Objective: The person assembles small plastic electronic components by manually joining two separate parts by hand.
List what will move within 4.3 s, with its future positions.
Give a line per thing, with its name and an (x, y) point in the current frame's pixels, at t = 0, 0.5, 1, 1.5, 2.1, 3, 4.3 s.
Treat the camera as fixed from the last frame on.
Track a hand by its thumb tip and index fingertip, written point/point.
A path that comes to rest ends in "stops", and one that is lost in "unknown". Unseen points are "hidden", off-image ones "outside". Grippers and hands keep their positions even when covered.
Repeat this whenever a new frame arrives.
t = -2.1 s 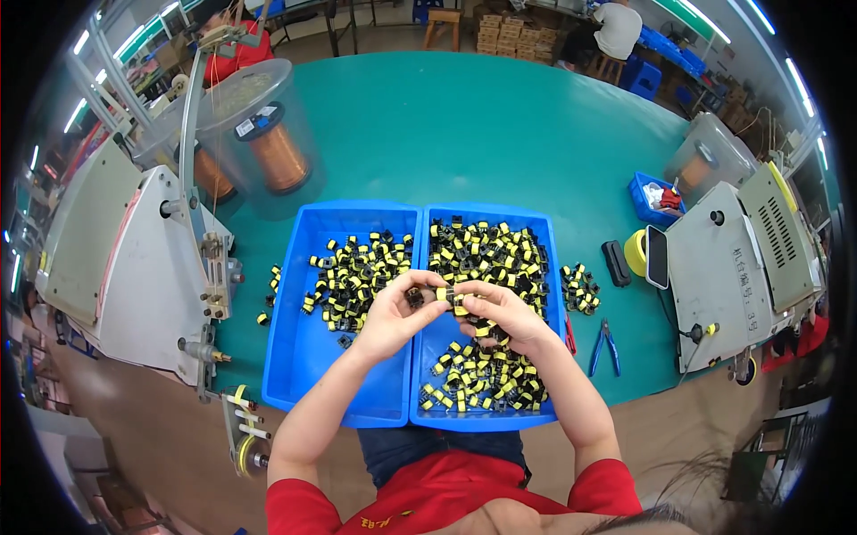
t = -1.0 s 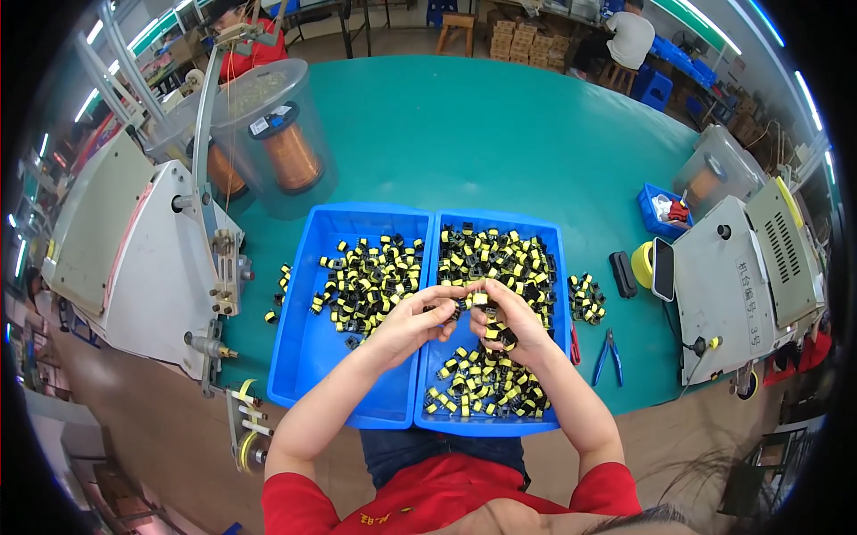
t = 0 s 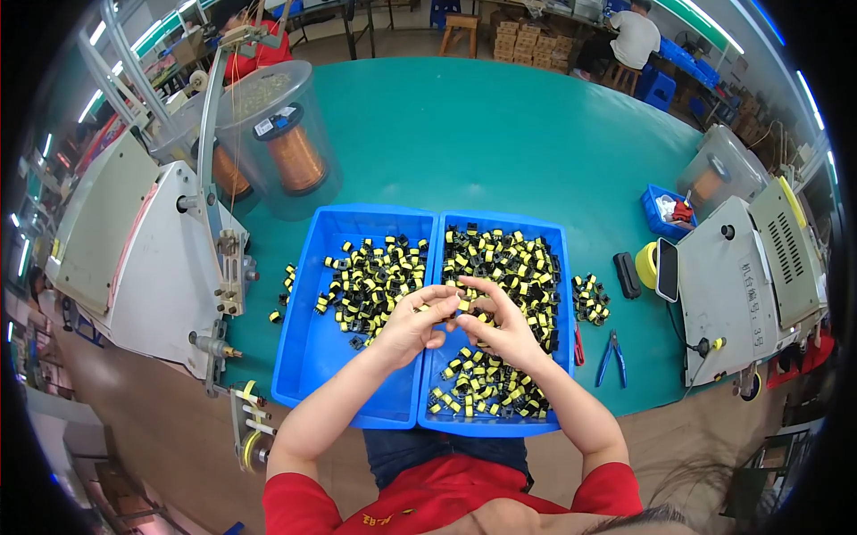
handful of yellow-and-black bobbins: (485, 321) (491, 325) (484, 322) (492, 333) (498, 326) (494, 324) (504, 331)
yellow-taped black bobbin: (434, 314) (419, 292) hidden hidden hidden hidden hidden
yellow-taped black bobbin: hidden hidden (462, 303) (450, 291) (460, 295) (442, 313) (437, 319)
left hand: (452, 298)/(460, 293) (435, 286)/(442, 278) (460, 308)/(456, 283) (441, 292)/(458, 279) (459, 304)/(458, 284) (443, 291)/(452, 289) (442, 287)/(461, 289)
right hand: (464, 315)/(461, 286) (484, 296)/(480, 281) (463, 318)/(467, 284) (486, 293)/(471, 297) (486, 295)/(471, 299) (493, 281)/(474, 289) (491, 299)/(471, 288)

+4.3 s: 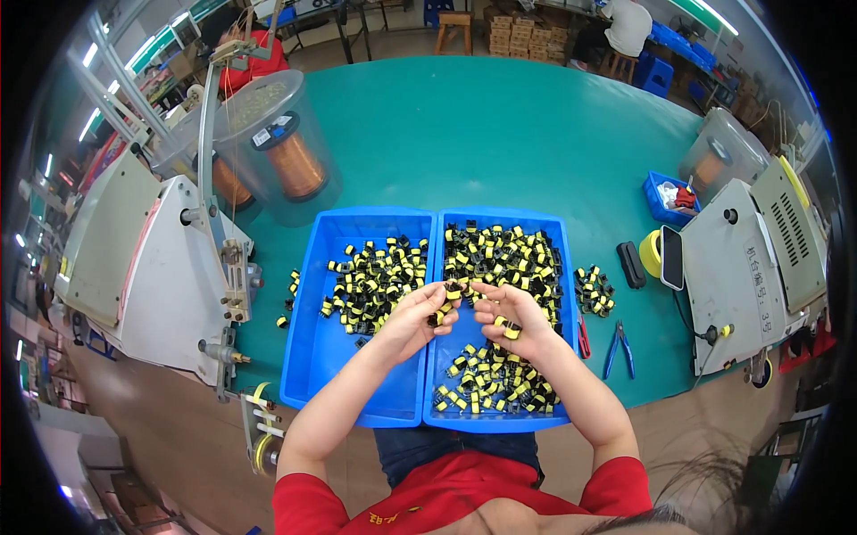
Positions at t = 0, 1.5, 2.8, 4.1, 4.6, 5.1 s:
handful of yellow-and-black bobbins: (506, 326) (472, 299) hidden hidden hidden hidden
yellow-taped black bobbin: (438, 317) (433, 313) (437, 327) (400, 290) hidden hidden
left hand: (441, 286)/(461, 286) (440, 288)/(455, 290) (450, 303)/(462, 301) (426, 285)/(415, 276) (458, 310)/(463, 288) (456, 309)/(457, 282)
right hand: (491, 295)/(472, 285) (482, 290)/(474, 275) (461, 323)/(467, 296) (469, 314)/(480, 296) (467, 314)/(467, 297) (473, 308)/(472, 291)

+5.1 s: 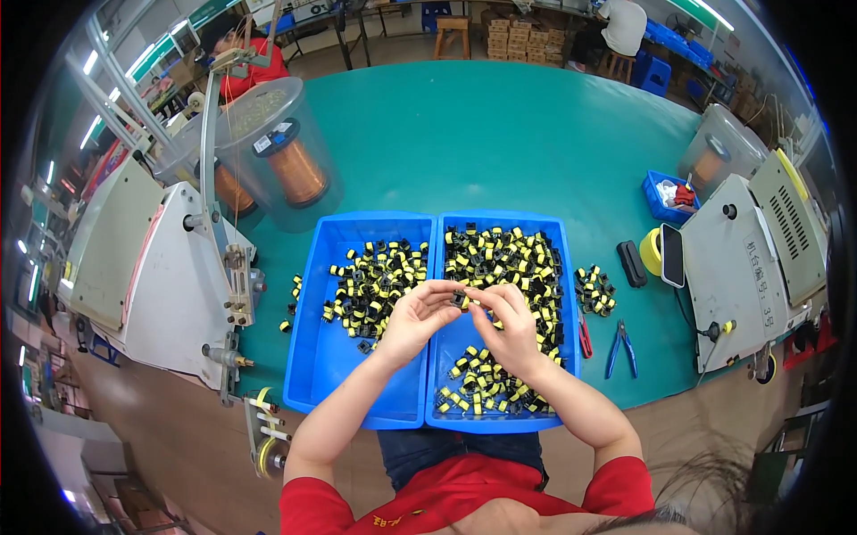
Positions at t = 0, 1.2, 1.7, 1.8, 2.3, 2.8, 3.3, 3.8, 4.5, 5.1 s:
left hand: (457, 310)/(458, 284) (457, 313)/(462, 287) (456, 311)/(455, 288) (460, 311)/(457, 290) (450, 316)/(451, 301) (424, 285)/(420, 267) (410, 272)/(400, 256) (390, 264)/(382, 257) (449, 361)/(444, 344) (449, 345)/(450, 336)
right hand: (474, 309)/(472, 292) (470, 308)/(476, 303) (471, 306)/(468, 293) (472, 306)/(468, 294) (471, 310)/(468, 303) (463, 398)/(451, 367) (450, 384)/(453, 345) (450, 368)/(454, 334) (452, 383)/(455, 324) (452, 371)/(461, 322)

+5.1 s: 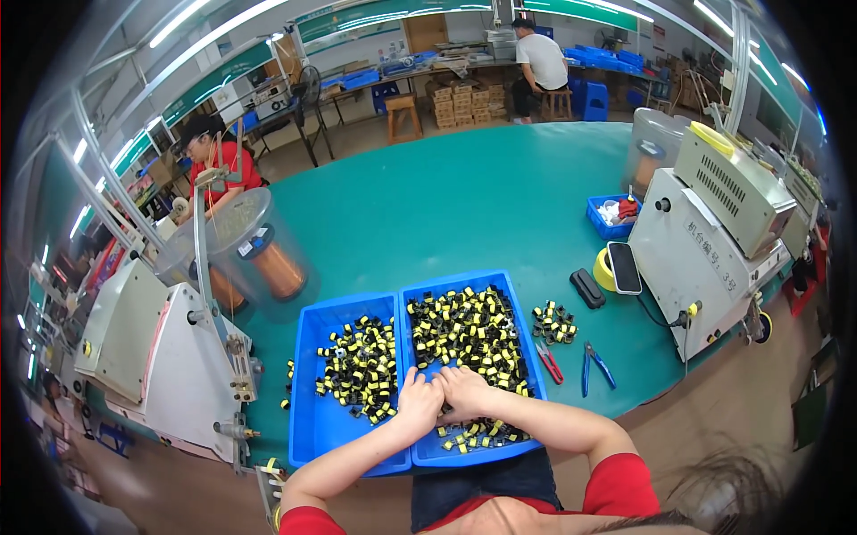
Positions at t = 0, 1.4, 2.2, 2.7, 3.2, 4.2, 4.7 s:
yellow-taped black bobbin: hidden (419, 357) (344, 336) hidden hidden hidden hidden
handful of yellow-and-black bobbins: hidden (439, 411) (441, 412) (441, 416) (440, 415) (460, 346) (457, 352)
left hand: (430, 400)/(430, 393) (416, 363)/(418, 340) (357, 334)/(347, 323) (366, 337)/(365, 328) (375, 339)/(376, 333) (422, 369)/(420, 347) (404, 350)/(423, 346)
right hand: (438, 423)/(439, 379) (446, 423)/(430, 404) (439, 431)/(433, 404) (447, 433)/(434, 409) (449, 427)/(429, 409) (473, 321)/(452, 329) (472, 325)/(447, 335)

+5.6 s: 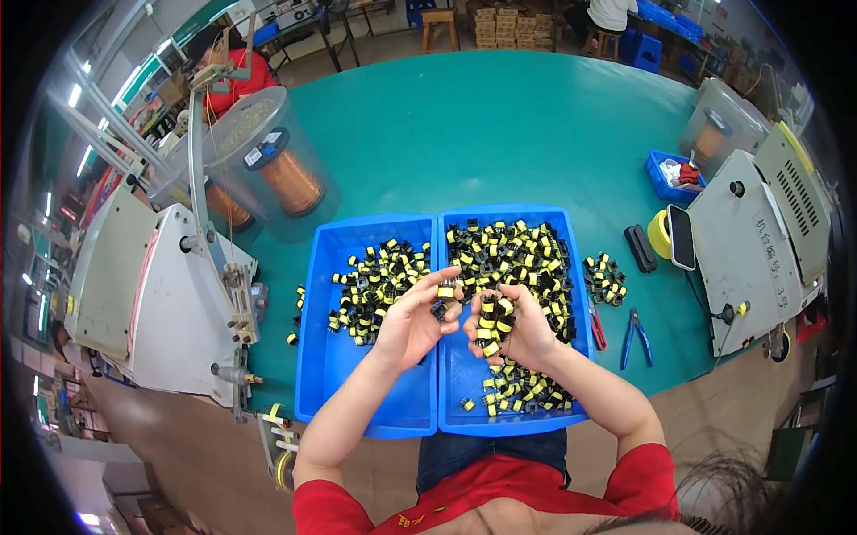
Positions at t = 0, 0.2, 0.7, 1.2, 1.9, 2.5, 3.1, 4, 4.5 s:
yellow-taped black bobbin: (441, 309) (441, 324) (445, 322) (445, 316) (444, 322) (442, 319) (450, 325) (418, 297) hidden
left hand: (435, 288)/(455, 271) (452, 294)/(451, 294) (459, 300)/(460, 291) (437, 285)/(450, 286) (452, 289)/(467, 291) (443, 280)/(452, 300) (482, 330)/(480, 316) (438, 289)/(433, 275) (479, 322)/(468, 289)
right hand: (505, 282)/(477, 307) (502, 285)/(471, 309) (502, 284)/(471, 291) (500, 285)/(467, 293) (502, 294)/(474, 292) (500, 291)/(481, 290) (496, 301)/(486, 288) (490, 294)/(475, 289) (477, 321)/(484, 291)

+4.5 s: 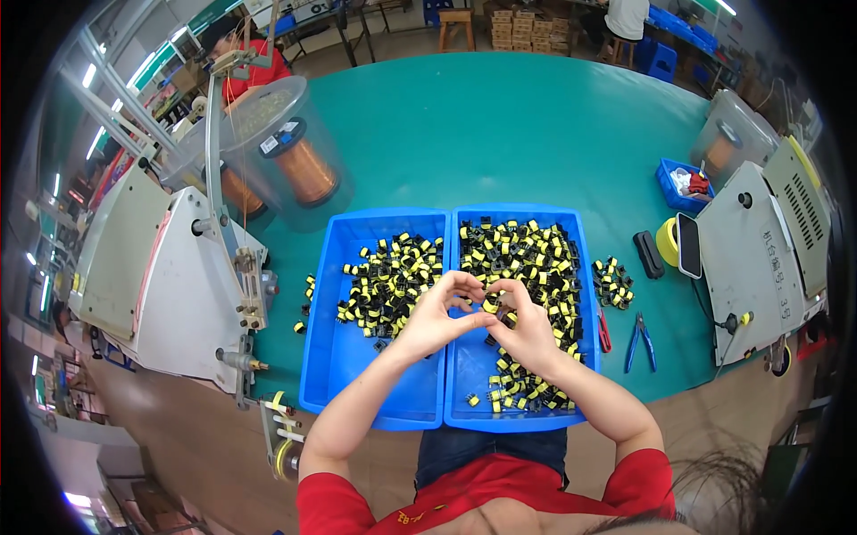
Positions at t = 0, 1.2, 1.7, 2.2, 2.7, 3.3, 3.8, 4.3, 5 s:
yellow-taped black bobbin: (489, 306) (473, 299) (458, 316) (452, 313) (464, 329) hidden hidden hidden hidden
left hand: (489, 317)/(480, 285) (476, 303)/(479, 279) (465, 291)/(469, 291) (459, 282)/(474, 277) (482, 305)/(487, 292) (413, 271)/(402, 262) (451, 288)/(446, 286) stops
right hand: (486, 317)/(496, 287) (509, 290)/(491, 287) (485, 308)/(489, 283) (505, 304)/(500, 277) (491, 313)/(495, 286) (485, 352)/(492, 339) (508, 408)/(465, 397) (496, 398)/(465, 370) (477, 383)/(465, 355)

